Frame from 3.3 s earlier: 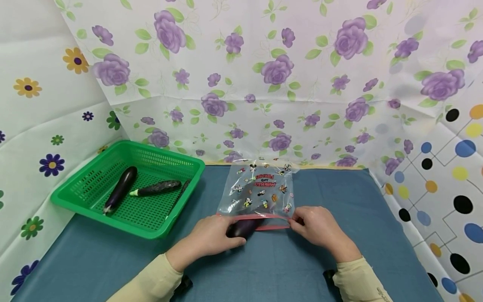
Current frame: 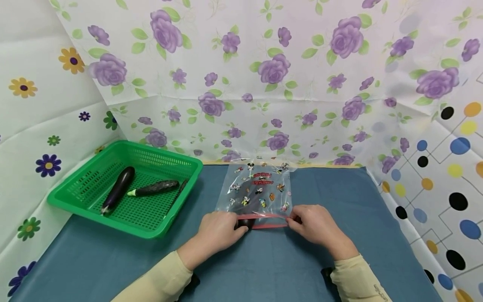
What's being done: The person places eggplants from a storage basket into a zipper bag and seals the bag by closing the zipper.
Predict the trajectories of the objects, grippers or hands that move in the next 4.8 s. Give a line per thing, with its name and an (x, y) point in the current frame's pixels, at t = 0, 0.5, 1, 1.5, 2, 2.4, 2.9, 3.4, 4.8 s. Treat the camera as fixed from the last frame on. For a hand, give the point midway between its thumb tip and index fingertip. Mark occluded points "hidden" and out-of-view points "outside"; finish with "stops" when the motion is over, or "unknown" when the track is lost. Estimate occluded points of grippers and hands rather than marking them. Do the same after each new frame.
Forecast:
left hand: (237, 228) (238, 228) (240, 228) (238, 223) (230, 207) (220, 194) (204, 182) (192, 174) (179, 168)

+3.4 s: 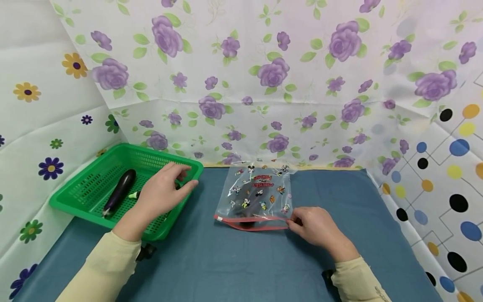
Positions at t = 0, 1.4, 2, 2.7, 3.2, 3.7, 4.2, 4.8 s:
mottled dark eggplant with green stem: (137, 195) (137, 195) (137, 195) (137, 195) (148, 194) (156, 193) (163, 192) (163, 200)
slender dark eggplant with green stem: (179, 197) (179, 197) (179, 197) (179, 197) (179, 197) (179, 197) (174, 203) (168, 209)
left hand: (193, 176) (180, 170) (179, 171) (182, 173) (184, 178) (183, 184) (177, 187) (166, 191)

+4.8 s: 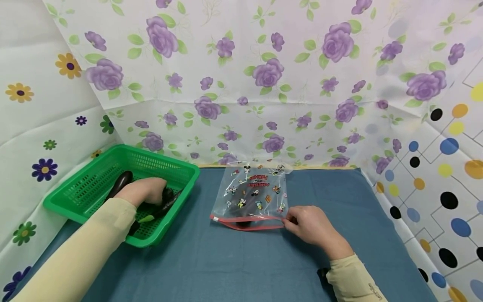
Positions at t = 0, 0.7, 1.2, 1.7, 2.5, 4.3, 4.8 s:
mottled dark eggplant with green stem: (156, 200) (156, 198) (157, 193) (160, 189) (168, 175) (180, 168) (179, 166)
left hand: (162, 191) (167, 190) (170, 183) (170, 176) (174, 158) (187, 152) (185, 151)

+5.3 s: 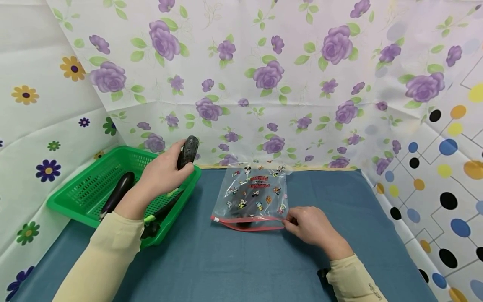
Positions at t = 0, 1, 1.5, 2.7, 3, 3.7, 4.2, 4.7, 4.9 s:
mottled dark eggplant with green stem: (182, 165) (199, 177) (205, 185) (217, 197) (219, 201) (230, 209) (233, 219) (235, 224) (237, 226)
left hand: (187, 151) (206, 168) (213, 177) (223, 191) (226, 195) (233, 207) (239, 216) (241, 222) (243, 225)

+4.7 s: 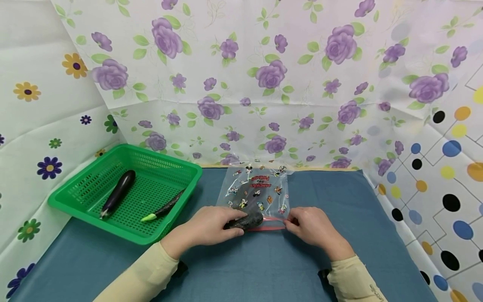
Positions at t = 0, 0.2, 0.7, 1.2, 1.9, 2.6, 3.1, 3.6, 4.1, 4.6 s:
mottled dark eggplant with green stem: (236, 224) (238, 226) (239, 231) (238, 231) (239, 229) (241, 226) (243, 226) (246, 225) (251, 221) (253, 219)
left hand: (242, 222) (244, 224) (245, 230) (243, 233) (237, 233) (235, 230) (232, 231) (234, 235) (235, 234) (231, 229)

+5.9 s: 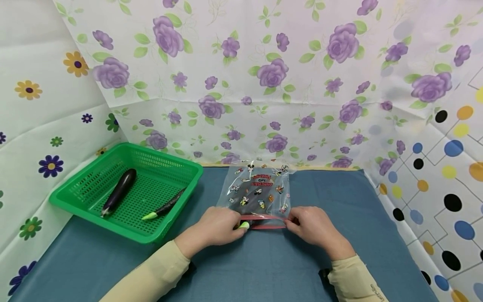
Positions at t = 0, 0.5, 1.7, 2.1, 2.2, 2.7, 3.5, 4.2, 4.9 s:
left hand: (236, 229) (239, 228) (241, 223) (242, 222) (241, 222) (243, 215) (249, 204) (249, 204) (239, 196)

